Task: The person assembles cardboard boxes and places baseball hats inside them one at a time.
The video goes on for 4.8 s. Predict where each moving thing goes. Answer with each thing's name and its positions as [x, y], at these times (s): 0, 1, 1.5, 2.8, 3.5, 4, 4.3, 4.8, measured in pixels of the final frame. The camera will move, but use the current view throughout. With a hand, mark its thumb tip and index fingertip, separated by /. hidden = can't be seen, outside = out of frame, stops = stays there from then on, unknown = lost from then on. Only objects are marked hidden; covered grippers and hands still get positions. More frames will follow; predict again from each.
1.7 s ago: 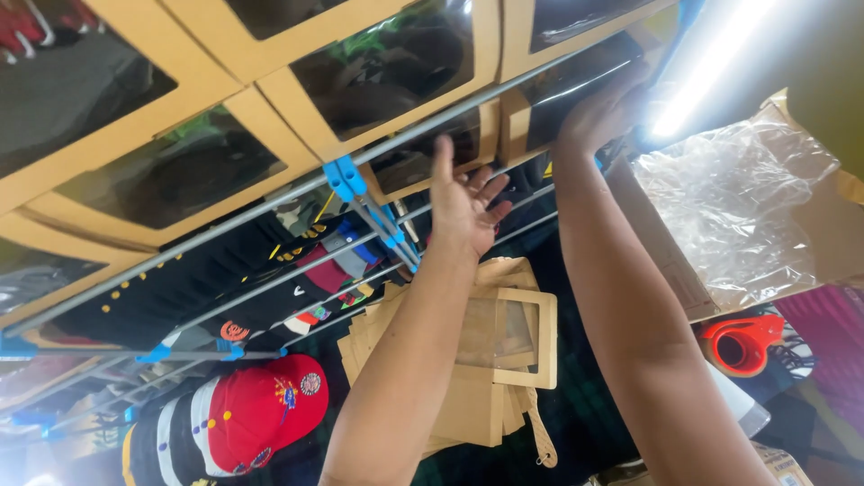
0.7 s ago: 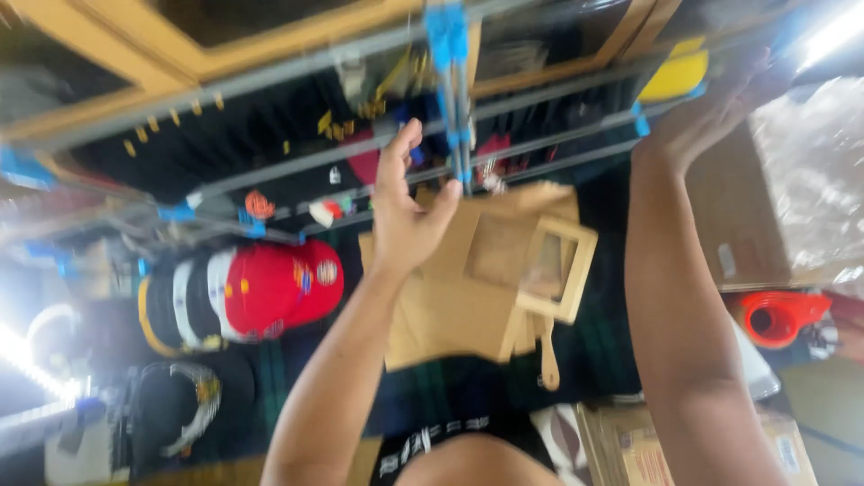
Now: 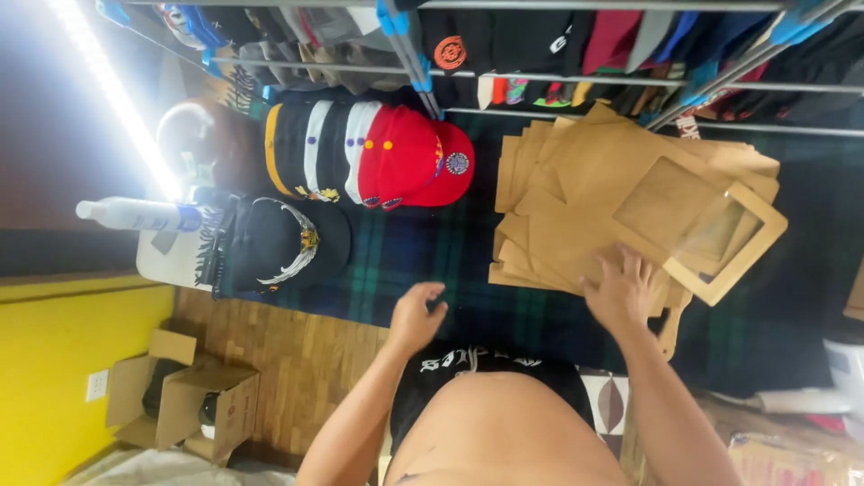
kraft cardboard window box: [655, 209] [597, 236] [466, 235] [421, 304] [410, 310] [422, 294] [415, 301] [406, 309]
left hand: [442, 306]/[441, 290] [430, 293]/[425, 253] [446, 390]/[434, 374] [440, 352]/[443, 314] [453, 325]/[443, 306] [420, 308]/[406, 258] [420, 319]/[407, 284] [422, 337]/[399, 300]
right hand: [583, 275]/[599, 256] [658, 305]/[658, 311] [562, 280]/[571, 262] [486, 290]/[491, 274] [476, 329]/[485, 303] [453, 315]/[473, 284] [444, 309]/[462, 291] [445, 303]/[456, 297]

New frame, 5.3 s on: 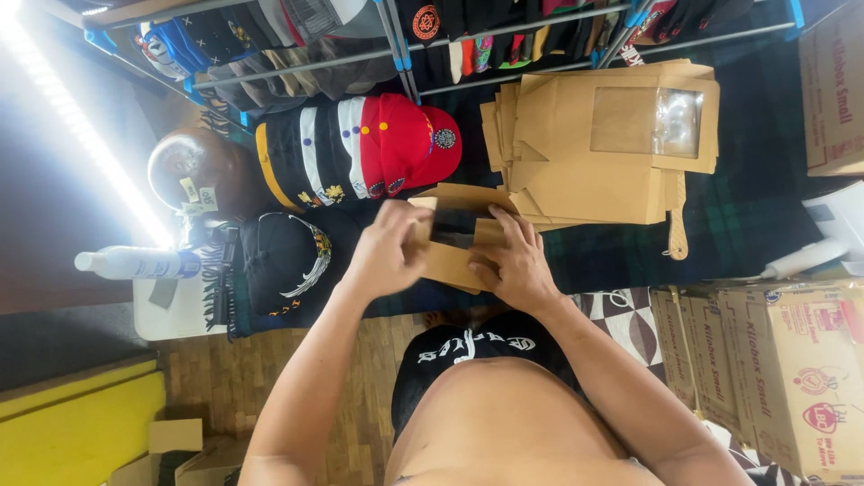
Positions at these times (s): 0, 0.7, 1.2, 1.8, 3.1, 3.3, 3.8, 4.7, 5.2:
kraft cardboard window box: [455, 239] [457, 240] [460, 239] [475, 208] [492, 219] [491, 220] [487, 208] [462, 212] [441, 217]
left hand: [413, 249]/[428, 212] [441, 233]/[447, 216] [452, 283]/[448, 233] [477, 235]/[465, 207] [484, 235]/[476, 211] [484, 237]/[476, 213] [504, 256]/[469, 194] [401, 256]/[373, 207] [416, 223]/[399, 220]
right hand: [471, 264]/[474, 250] [469, 274]/[475, 251] [495, 226]/[500, 218] [498, 199]/[507, 180] [500, 204]/[501, 193] [501, 202]/[500, 189] [542, 187]/[543, 186] [519, 217]/[546, 204] [511, 178]/[500, 174]

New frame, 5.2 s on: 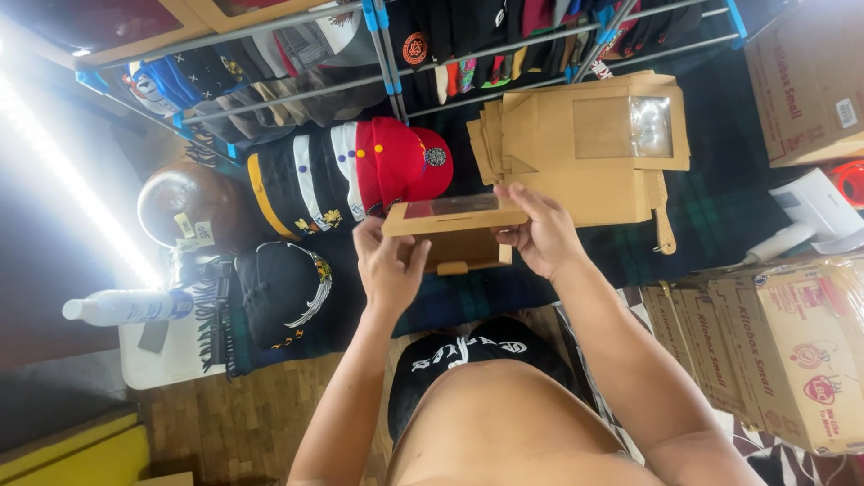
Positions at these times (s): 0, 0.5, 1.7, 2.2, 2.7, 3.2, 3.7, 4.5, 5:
kraft cardboard window box: [452, 232] [458, 206] [452, 203] [433, 212] [441, 218] [425, 213] [419, 208] [445, 214] [442, 211]
black cap with silver wing embroidery: [294, 289] [294, 289] [294, 289] [294, 289] [294, 289] [292, 282] [266, 289] [435, 212] [437, 204]
left hand: [423, 240]/[407, 239] [412, 237]/[412, 191] [405, 235]/[395, 206] [390, 226]/[376, 199] [366, 240]/[341, 206] [299, 286]/[269, 287] [237, 288]/[235, 285] [396, 249]/[388, 228] [399, 245]/[399, 227]
right hand: [514, 189]/[502, 187] [498, 211]/[520, 183] [497, 209]/[509, 189] [492, 212]/[493, 213] [492, 201]/[504, 192] [471, 224]/[486, 191] [394, 288]/[371, 258] [489, 223]/[484, 210] [475, 218]/[468, 201]

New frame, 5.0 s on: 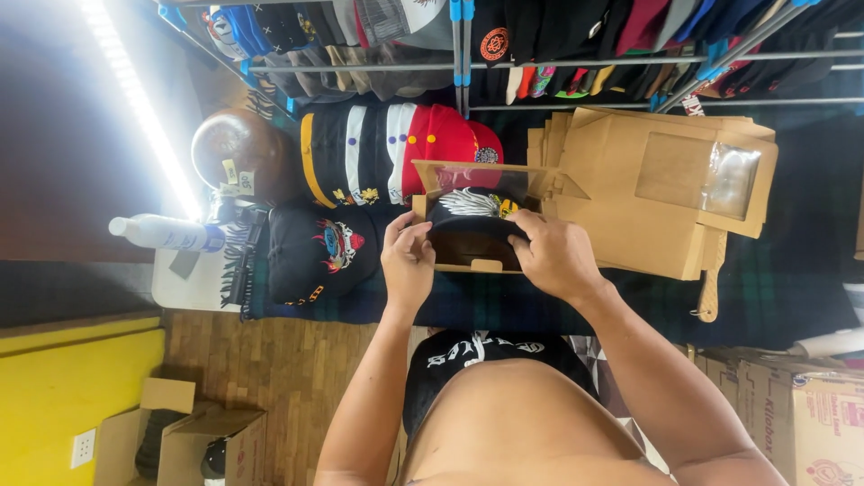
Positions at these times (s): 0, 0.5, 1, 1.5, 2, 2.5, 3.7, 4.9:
kraft cardboard window box: [479, 223] [484, 224] [482, 238] [477, 206] [484, 219] [460, 229] stops
black cap with silver wing embroidery: [475, 223] [472, 233] [458, 256] [457, 240] stops
left hand: [428, 243]/[433, 226] [433, 257]/[432, 209] [449, 273]/[440, 241] [431, 225]/[440, 188] [442, 240]/[454, 217] [415, 239]/[413, 200] [444, 276]/[436, 268] [450, 280]/[447, 257]
right hand: [511, 239]/[509, 219] [506, 241]/[487, 230] [497, 242]/[506, 253] [534, 235]/[533, 205] [529, 230]/[532, 214] [508, 237]/[511, 197] [497, 260]/[501, 244] [501, 264]/[500, 257]

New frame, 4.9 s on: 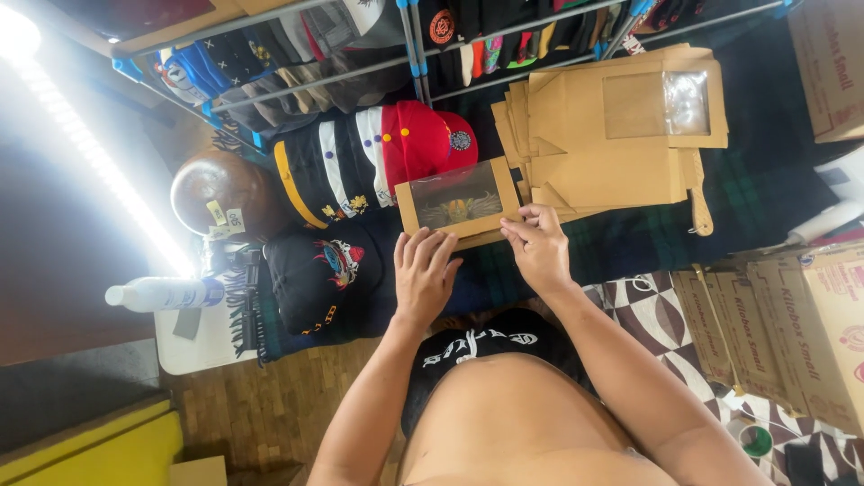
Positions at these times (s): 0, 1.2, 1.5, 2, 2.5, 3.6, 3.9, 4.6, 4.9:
kraft cardboard window box: [459, 205] [454, 209] [451, 220] [480, 273] [689, 137] [769, 47] stops
black cap with silver wing embroidery: [459, 205] [469, 202] [472, 213] [516, 271] [740, 130] [792, 54] stops
stack of flat cardboard boxes: [610, 132] [610, 132] [610, 132] [610, 132] [610, 132] [617, 120] [596, 131] [588, 130] [584, 130]
left hand: [462, 254]/[453, 232] [441, 233]/[395, 211] [431, 252]/[409, 227] [461, 270]/[460, 268] [714, 146]/[657, 138] [549, 139]/[506, 161] [516, 167]/[488, 178] [532, 194]/[489, 177] [494, 240]/[467, 231]
right hand: [505, 227]/[503, 220] [498, 223]/[524, 192] [501, 236]/[517, 199] [552, 254]/[544, 262] [769, 151]/[775, 166] [696, 125]/[706, 121] [669, 138]/[695, 113] [658, 138]/[673, 118] [622, 185]/[639, 174]

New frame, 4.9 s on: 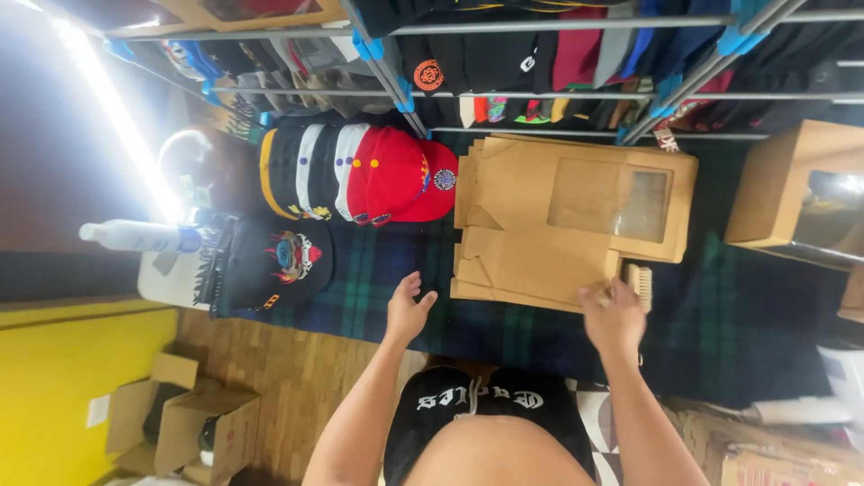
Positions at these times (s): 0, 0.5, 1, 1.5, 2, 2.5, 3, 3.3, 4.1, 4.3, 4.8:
kraft cardboard window box: [574, 216] [561, 221] [538, 250] [480, 271] [405, 315] [475, 214] [459, 198] [469, 197] [453, 286] [469, 290] [454, 284]
left hand: [438, 295]/[421, 274] [395, 341]/[397, 319] [389, 310]/[394, 283] [383, 324]/[384, 287] [497, 408]/[470, 320] [491, 341]/[525, 281] [468, 234]/[501, 260] [455, 249]/[479, 250] [422, 300]/[422, 295] [458, 321]/[454, 284] [472, 310]/[457, 286]
right hand: [585, 290]/[612, 283] [599, 282]/[605, 286] [606, 305]/[598, 305] [598, 315]/[591, 317] [458, 337]/[457, 337] [494, 298]/[555, 240] [464, 246]/[522, 197] [527, 231]/[535, 229] [532, 284]/[529, 287] [540, 289]/[555, 258] [512, 315]/[511, 276]

